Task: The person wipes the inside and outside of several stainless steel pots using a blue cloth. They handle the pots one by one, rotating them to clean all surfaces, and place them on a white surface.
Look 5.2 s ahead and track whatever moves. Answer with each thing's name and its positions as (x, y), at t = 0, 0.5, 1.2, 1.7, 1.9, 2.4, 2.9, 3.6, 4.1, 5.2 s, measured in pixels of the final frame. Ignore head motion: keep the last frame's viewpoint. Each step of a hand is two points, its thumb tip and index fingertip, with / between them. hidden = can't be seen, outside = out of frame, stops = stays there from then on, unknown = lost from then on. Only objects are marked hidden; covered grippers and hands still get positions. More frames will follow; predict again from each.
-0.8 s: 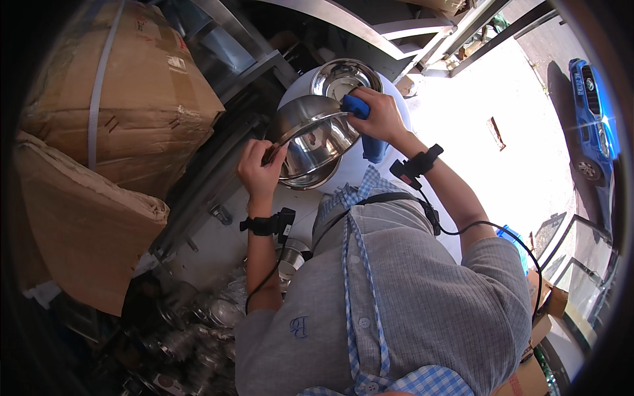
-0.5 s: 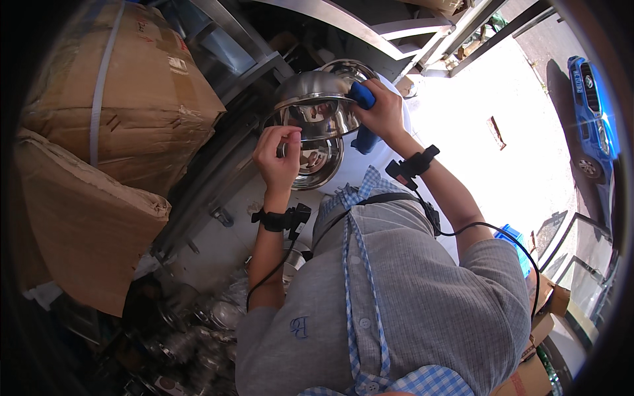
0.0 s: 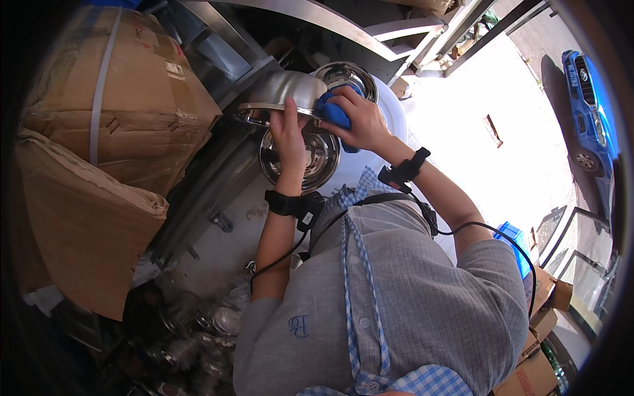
stainless steel pot: (283, 101) (296, 102) (313, 108) (317, 115) (318, 116) (319, 120) (317, 118) (306, 117) (285, 92) (287, 100)
blue cloth: (337, 113) (318, 99) (323, 104) (333, 113) (346, 106) (351, 110) (348, 109) (356, 112) (358, 111) (328, 105)
left hand: (288, 98)/(291, 90) (269, 114)/(285, 100) (277, 120)/(302, 117) (280, 131)/(302, 132) (282, 135)/(302, 136) (282, 138)/(302, 142) (282, 140)/(300, 142) (256, 146)/(278, 138) (219, 130)/(241, 103) (247, 126)/(268, 108)
right hand: (328, 121)/(331, 102) (314, 111)/(307, 89) (317, 131)/(305, 116) (320, 120)/(311, 106) (329, 84)/(327, 74) (333, 80)/(330, 73) (332, 82)/(329, 72) (335, 59)/(332, 64) (348, 73)/(334, 72) (305, 121)/(285, 94)

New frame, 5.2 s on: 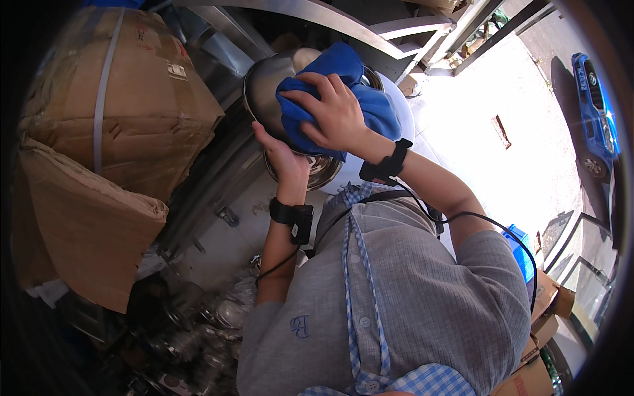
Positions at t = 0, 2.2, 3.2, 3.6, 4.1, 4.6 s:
stainless steel pot: (292, 97) (300, 146) stops
stainless steel pot: (363, 78) (363, 78) (346, 89) (347, 85) (345, 72) (313, 134)
blue cloth: (332, 103) (364, 126) (384, 134) (378, 123) (367, 115) (341, 123)
left hand: (252, 123)/(273, 104) (329, 186)/(324, 175) (313, 142)/(315, 127) (324, 138)/(325, 125) (340, 121)/(337, 112) (301, 125)/(292, 119)
right hand: (309, 119)/(288, 92) (354, 106)/(355, 96) (371, 135)/(362, 120) (371, 126)/(364, 111) (370, 119)/(357, 97) (343, 122)/(320, 98)

